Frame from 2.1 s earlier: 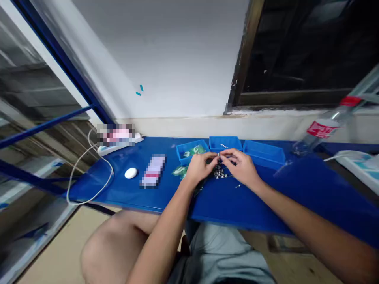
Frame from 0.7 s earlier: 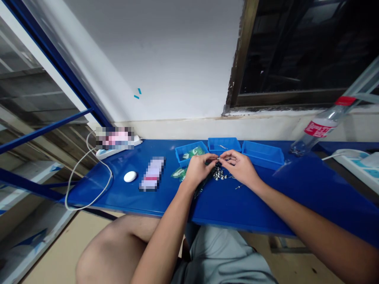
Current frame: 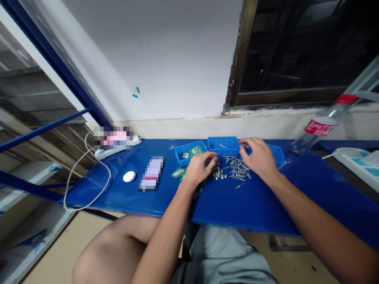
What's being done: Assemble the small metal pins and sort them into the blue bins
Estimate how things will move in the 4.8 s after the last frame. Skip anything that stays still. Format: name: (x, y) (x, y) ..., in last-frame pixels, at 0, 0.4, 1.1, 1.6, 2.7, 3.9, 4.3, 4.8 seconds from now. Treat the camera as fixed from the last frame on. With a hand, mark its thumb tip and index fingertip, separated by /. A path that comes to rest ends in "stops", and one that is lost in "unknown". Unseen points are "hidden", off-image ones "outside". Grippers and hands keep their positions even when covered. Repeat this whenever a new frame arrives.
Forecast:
right hand: (241, 148)/(237, 144) (242, 149)/(245, 155) (220, 163)/(215, 164) (222, 159)/(223, 158) (219, 161)/(219, 159) (220, 161)/(220, 160) (227, 158)/(222, 155) (244, 149)/(245, 154)

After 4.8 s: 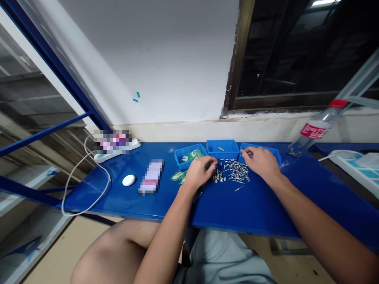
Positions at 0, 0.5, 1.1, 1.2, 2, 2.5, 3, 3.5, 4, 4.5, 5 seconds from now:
left hand: (216, 164)/(218, 163) (215, 162)/(217, 161) (215, 163)/(218, 162) (215, 163)/(218, 162) (216, 168)/(218, 157) (215, 167)/(219, 154) (214, 167)/(218, 155) (219, 164)/(221, 161) (216, 165)/(219, 159) (214, 167)/(218, 164) (219, 164)/(220, 164)
right hand: (243, 152)/(244, 157) (227, 165)/(221, 164) (223, 167)/(221, 166) (223, 166)/(221, 165) (219, 165)/(218, 163) (220, 165)/(219, 163) (218, 167)/(215, 164) (221, 164)/(218, 163) (220, 164)/(216, 163) (218, 164)/(220, 164) (221, 166)/(219, 164)

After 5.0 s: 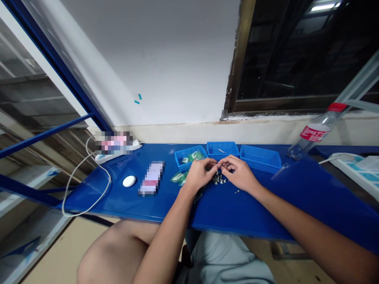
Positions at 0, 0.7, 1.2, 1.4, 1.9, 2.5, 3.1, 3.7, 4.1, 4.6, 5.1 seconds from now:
small green plastic packet: hidden hidden hidden hidden hidden hidden (211, 168) (217, 158) stops
small metal pin: (218, 164) (217, 165) (217, 163) (231, 153) hidden hidden hidden hidden hidden hidden hidden
left hand: (219, 166)/(220, 165) (216, 169)/(218, 165) (216, 167)/(219, 162) (216, 165)/(219, 160) (210, 162)/(216, 160) (199, 160)/(209, 153) (208, 157)/(214, 155) (218, 165)/(218, 154) (220, 167)/(222, 159) (214, 162)/(219, 157) (216, 161)/(215, 156)
right hand: (222, 168)/(219, 166) (219, 167)/(220, 165) (222, 167)/(219, 164) (236, 156)/(231, 153) (242, 154)/(243, 160) (212, 183)/(209, 185) (218, 172)/(212, 171) (222, 162)/(223, 156) (225, 159)/(225, 151) (223, 160)/(221, 157) (223, 160)/(224, 159)

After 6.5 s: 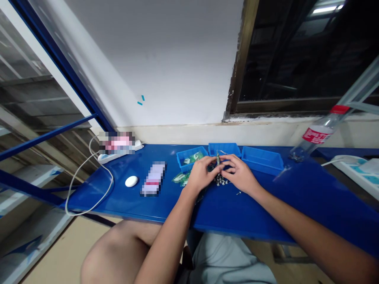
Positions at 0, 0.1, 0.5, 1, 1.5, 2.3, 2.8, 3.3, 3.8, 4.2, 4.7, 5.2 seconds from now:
small green plastic packet: (218, 160) (213, 160) (218, 159) (197, 156) stops
left hand: (223, 167)/(222, 160) (217, 162)/(218, 158) (218, 163)/(218, 161) (197, 158)/(199, 153) (202, 157)/(204, 155) (218, 169)/(223, 165) (222, 167)/(223, 165) (222, 166)/(224, 169) (219, 169)/(220, 166) (218, 167)/(221, 161) (218, 169)/(220, 164) (217, 168)/(218, 162)
right hand: (219, 171)/(219, 160) (220, 169)/(219, 162) (223, 163)/(223, 156) (222, 167)/(219, 167) (223, 170)/(216, 172) (222, 167)/(222, 167) (226, 167)/(221, 164) (223, 168)/(220, 167) (221, 167)/(221, 164) (222, 170)/(218, 167) (222, 167)/(219, 165) (221, 168)/(220, 165)

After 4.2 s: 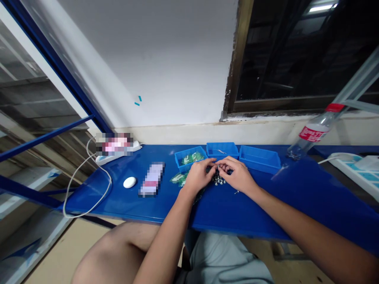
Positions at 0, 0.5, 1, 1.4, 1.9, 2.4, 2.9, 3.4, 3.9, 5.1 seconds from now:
small metal pin: (216, 164) (216, 164) (217, 165) (224, 158) (240, 154) hidden hidden hidden hidden hidden
right hand: (220, 169)/(216, 166) (220, 166)/(216, 165) (219, 167)/(218, 164) (227, 161)/(223, 159) (242, 156)/(241, 155) (240, 155)/(239, 156) (223, 172)/(216, 172) (219, 174)/(214, 174) (222, 168)/(218, 169) (220, 167)/(219, 164)

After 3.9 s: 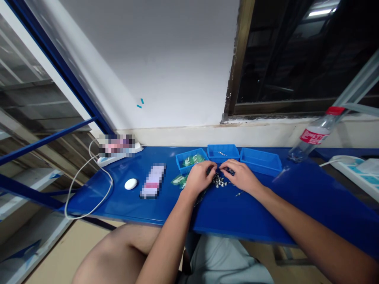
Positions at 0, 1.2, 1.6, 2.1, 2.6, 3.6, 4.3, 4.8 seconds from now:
small metal pin: (220, 167) (219, 166) (220, 165) (219, 166) (218, 166) (218, 167) (223, 163) (242, 157)
right hand: (223, 170)/(219, 171) (221, 169)/(220, 166) (224, 169)/(219, 166) (224, 170)/(220, 170) (221, 171)/(219, 168) (222, 170)/(220, 168) (227, 166)/(221, 164) (244, 157)/(243, 159)

